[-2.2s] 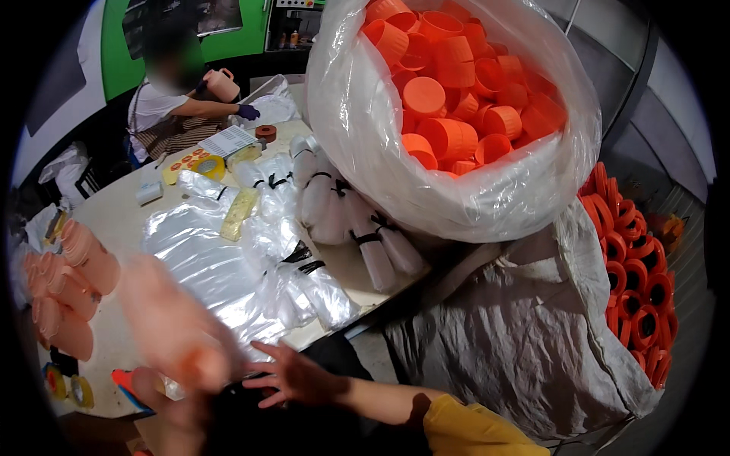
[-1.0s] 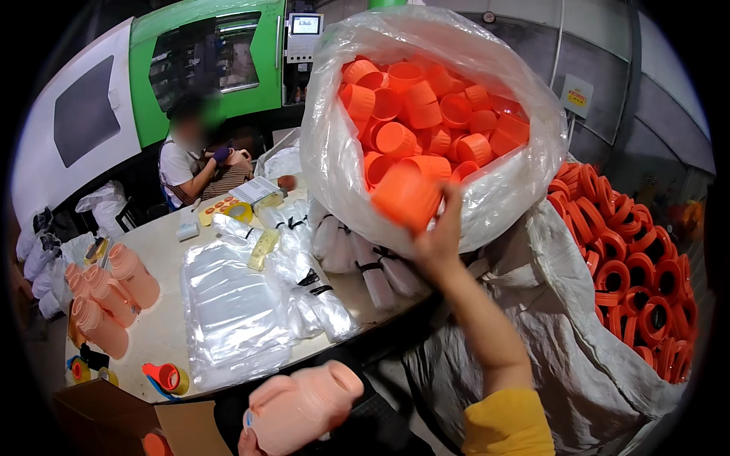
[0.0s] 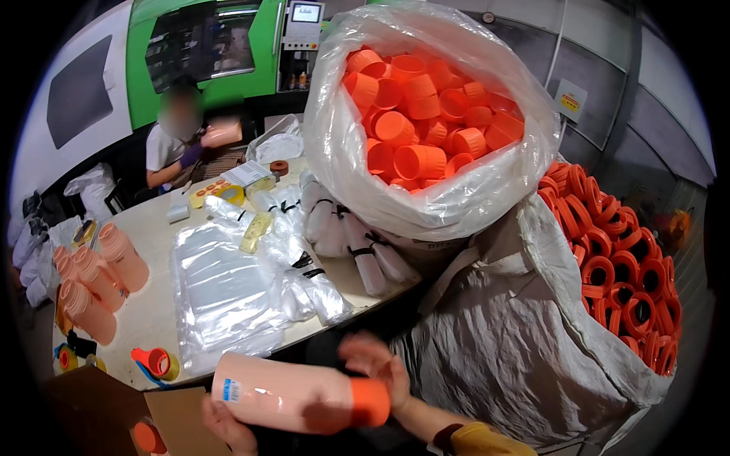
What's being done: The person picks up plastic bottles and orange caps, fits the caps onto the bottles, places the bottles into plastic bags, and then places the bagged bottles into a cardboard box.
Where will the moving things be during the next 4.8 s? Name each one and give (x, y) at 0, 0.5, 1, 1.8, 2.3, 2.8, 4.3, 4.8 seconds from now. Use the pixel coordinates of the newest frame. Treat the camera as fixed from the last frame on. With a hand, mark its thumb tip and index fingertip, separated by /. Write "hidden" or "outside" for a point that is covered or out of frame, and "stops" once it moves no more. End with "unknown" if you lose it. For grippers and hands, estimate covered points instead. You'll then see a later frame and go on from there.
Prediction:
peach plastic bottle with handle: (285, 396) (309, 401) (320, 412) (325, 429) (335, 422) (350, 425) (332, 435) (325, 433)
orange cup-shaped cap: (368, 402) hidden hidden outside outside outside (292, 454) outside
orange ring base with black center: hidden (591, 271) (587, 244) (336, 385) (339, 385) (368, 386) (371, 401) (355, 396)
clear plastic bag: hidden hidden hidden hidden hidden hidden (255, 314) (294, 324)
left hand: (200, 395)/(210, 387) (298, 370)/(296, 360) (307, 430)/(286, 409) (283, 426)/(287, 413) (301, 433)/(293, 420) (329, 444)/(312, 431) (251, 316)/(251, 320) (287, 331)/(294, 336)
right hand: (397, 354)/(373, 331) (554, 241)/(564, 227) (591, 233)/(594, 242) (348, 419)/(326, 390) (349, 394)/(333, 381) (311, 334)/(311, 357) (307, 373)/(308, 378) (301, 348)/(307, 337)

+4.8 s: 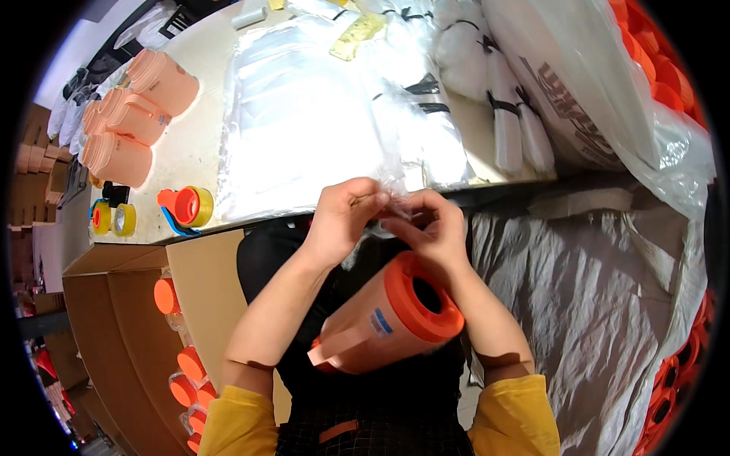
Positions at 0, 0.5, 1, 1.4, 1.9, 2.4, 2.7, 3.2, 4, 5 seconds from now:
peach plastic bottle with handle: (367, 327) (367, 327) (367, 327) (380, 329) (200, 313) (208, 388) hidden hidden hidden hidden
orange cup-shaped cap: (319, 357) (319, 357) (319, 357) (291, 376) (253, 399) (188, 393) (138, 378) hidden hidden hidden
orange ring base with black center: (424, 296) (424, 296) (424, 296) (424, 306) (115, 267) hidden hidden hidden hidden hidden
clear plastic bag: (390, 182) (415, 154) (415, 233) (410, 287) (172, 325) (195, 385) hidden hidden hidden hidden
peach plastic bottle with handle: (117, 160) (117, 160) (117, 160) (117, 160) (117, 160) (117, 160) (117, 160) (121, 158) (368, 336) (347, 273)
left hand: (376, 192)/(384, 202) (405, 226)/(398, 203) (362, 259)/(362, 244) (369, 352)/(358, 308) (203, 377)/(193, 363) (202, 367)/(204, 371) (133, 293)/(113, 281) (108, 144)/(100, 143) (308, 322)/(315, 324) (272, 301)/(288, 284)
right hand: (389, 222)/(402, 208) (404, 234)/(419, 238) (486, 205)/(488, 209) (440, 330)/(445, 312) (292, 406)/(255, 373) (313, 357)/(297, 343) (303, 307)/(292, 296) (307, 287)/(300, 275) (565, 205)/(572, 176) (428, 301)/(465, 261)

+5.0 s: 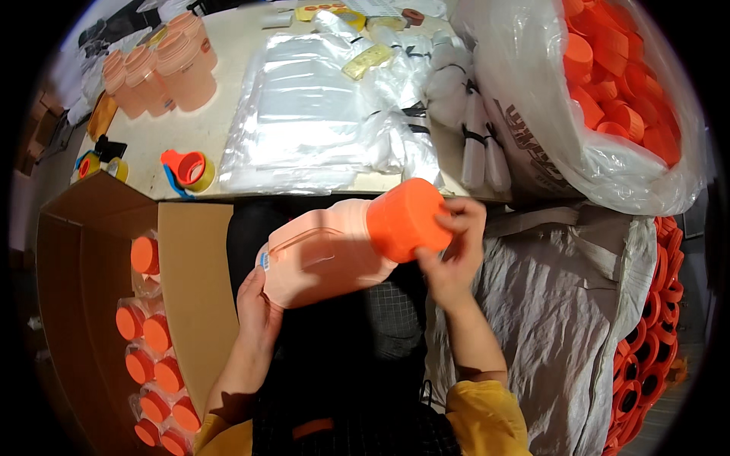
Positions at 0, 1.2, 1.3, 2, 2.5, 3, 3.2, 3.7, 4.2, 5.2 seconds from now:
peach plastic bottle with handle: (325, 253) (363, 296) (358, 293) (374, 296) (361, 295) (333, 308) (340, 309) (344, 305) (349, 295) (358, 288)
orange cup-shaped cap: (408, 220) hidden hidden hidden hidden (287, 340) (292, 342) (297, 322) (303, 297) (312, 300)
orange ring base with black center: hidden (631, 331) (631, 331) (642, 349) (663, 311) (383, 282) (385, 289) (386, 276) (403, 278) (407, 276)
left hand: (258, 265)/(274, 253) (348, 310)/(348, 271) (342, 315)/(337, 271) (334, 312)/(338, 285) (329, 304)/(326, 278) (310, 304)/(316, 285) (322, 314)/(324, 289) (340, 326)/(326, 282) (333, 175)/(329, 175) (374, 183)/(378, 200)
right hand: (409, 250)/(438, 221) (617, 339)/(622, 332) (614, 334)/(620, 330) (627, 325)/(642, 334) (670, 309)/(672, 318) (391, 339)/(388, 285) (393, 330)/(392, 287) (387, 295)/(390, 262) (396, 277)/(394, 235) (399, 206)/(397, 202)

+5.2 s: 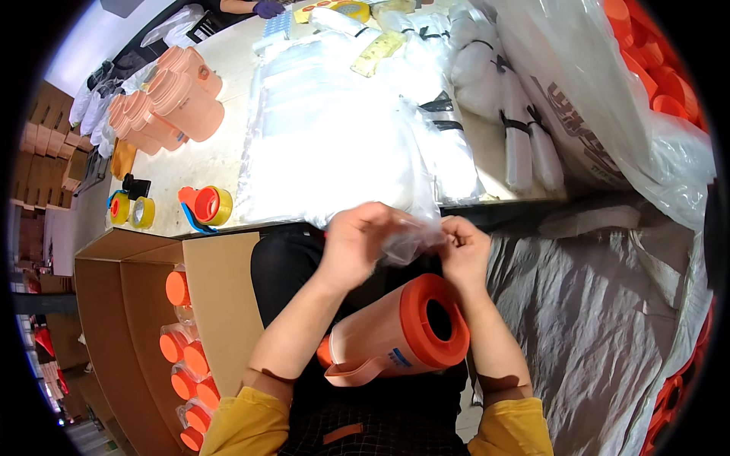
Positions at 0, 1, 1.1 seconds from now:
clear plastic bag: (411, 199) (430, 271) (421, 292)
left hand: (389, 211)/(398, 228) (388, 281)/(389, 262) (388, 333)/(384, 297)
right hand: (428, 228)/(426, 223) (483, 289)/(483, 293) (469, 313)/(474, 317)

